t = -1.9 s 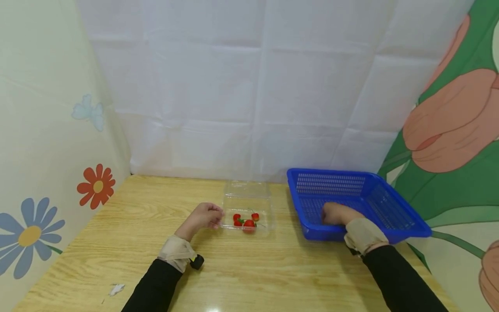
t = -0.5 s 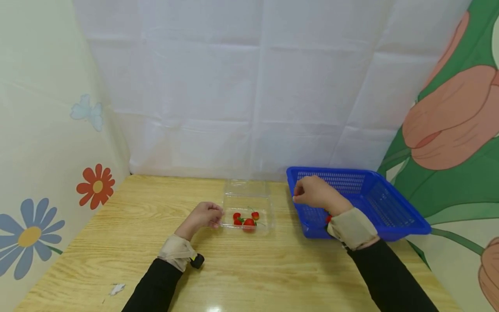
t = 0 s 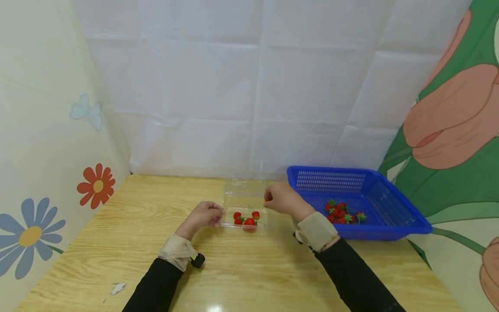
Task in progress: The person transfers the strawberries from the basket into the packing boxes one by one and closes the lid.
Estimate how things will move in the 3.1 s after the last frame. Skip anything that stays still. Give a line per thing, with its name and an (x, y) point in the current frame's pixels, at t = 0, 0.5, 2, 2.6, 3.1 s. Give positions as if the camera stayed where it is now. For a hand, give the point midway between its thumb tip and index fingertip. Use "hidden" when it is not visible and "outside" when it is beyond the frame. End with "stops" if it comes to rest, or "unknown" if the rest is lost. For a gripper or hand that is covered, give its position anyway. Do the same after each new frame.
right hand: (276, 205) (267, 216) (266, 220) (279, 201) (319, 201)

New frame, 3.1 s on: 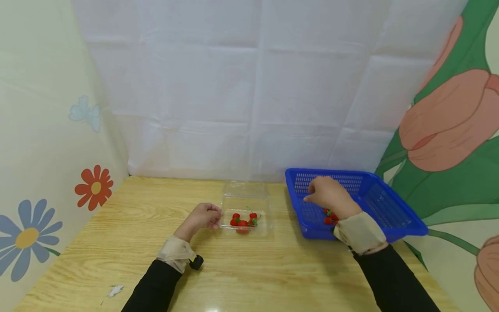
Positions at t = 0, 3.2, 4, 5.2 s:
red strawberry with green leaves: hidden hidden (312, 191) (249, 209)

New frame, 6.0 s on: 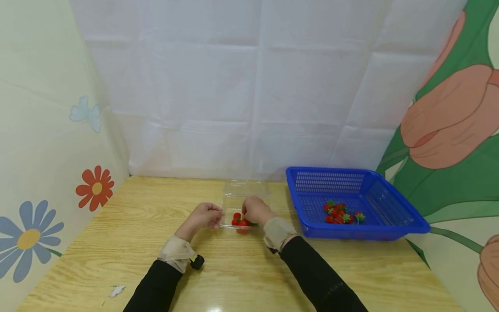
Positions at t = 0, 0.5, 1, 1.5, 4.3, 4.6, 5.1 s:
red strawberry with green leaves: hidden hidden hidden hidden (336, 213) (331, 204) (294, 189)
right hand: (254, 219) (255, 218) (254, 210) (286, 193) (349, 220) (337, 207) (300, 194)

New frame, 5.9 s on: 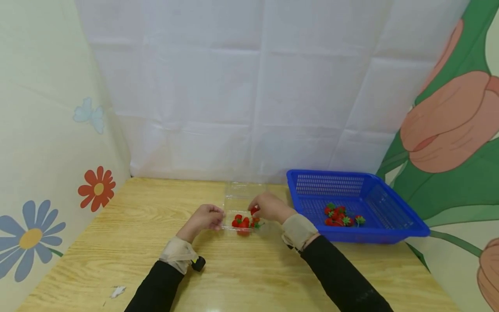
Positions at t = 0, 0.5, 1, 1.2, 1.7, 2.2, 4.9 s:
right hand: (261, 215) (259, 221) (261, 221) (261, 221) (263, 215) (294, 198) unknown

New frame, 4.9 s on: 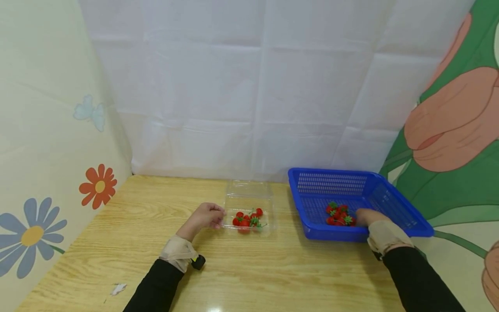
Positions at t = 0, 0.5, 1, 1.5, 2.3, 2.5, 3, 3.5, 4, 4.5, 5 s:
red strawberry with green leaves: hidden hidden hidden (292, 198) (259, 213) hidden hidden hidden hidden (262, 222) (262, 222)

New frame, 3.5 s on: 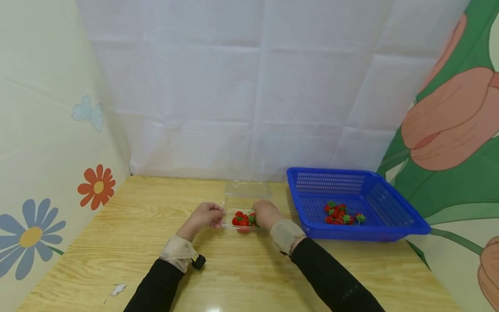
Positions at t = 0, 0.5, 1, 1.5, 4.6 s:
right hand: (269, 218) (270, 216) (296, 198) (341, 203) (366, 213)

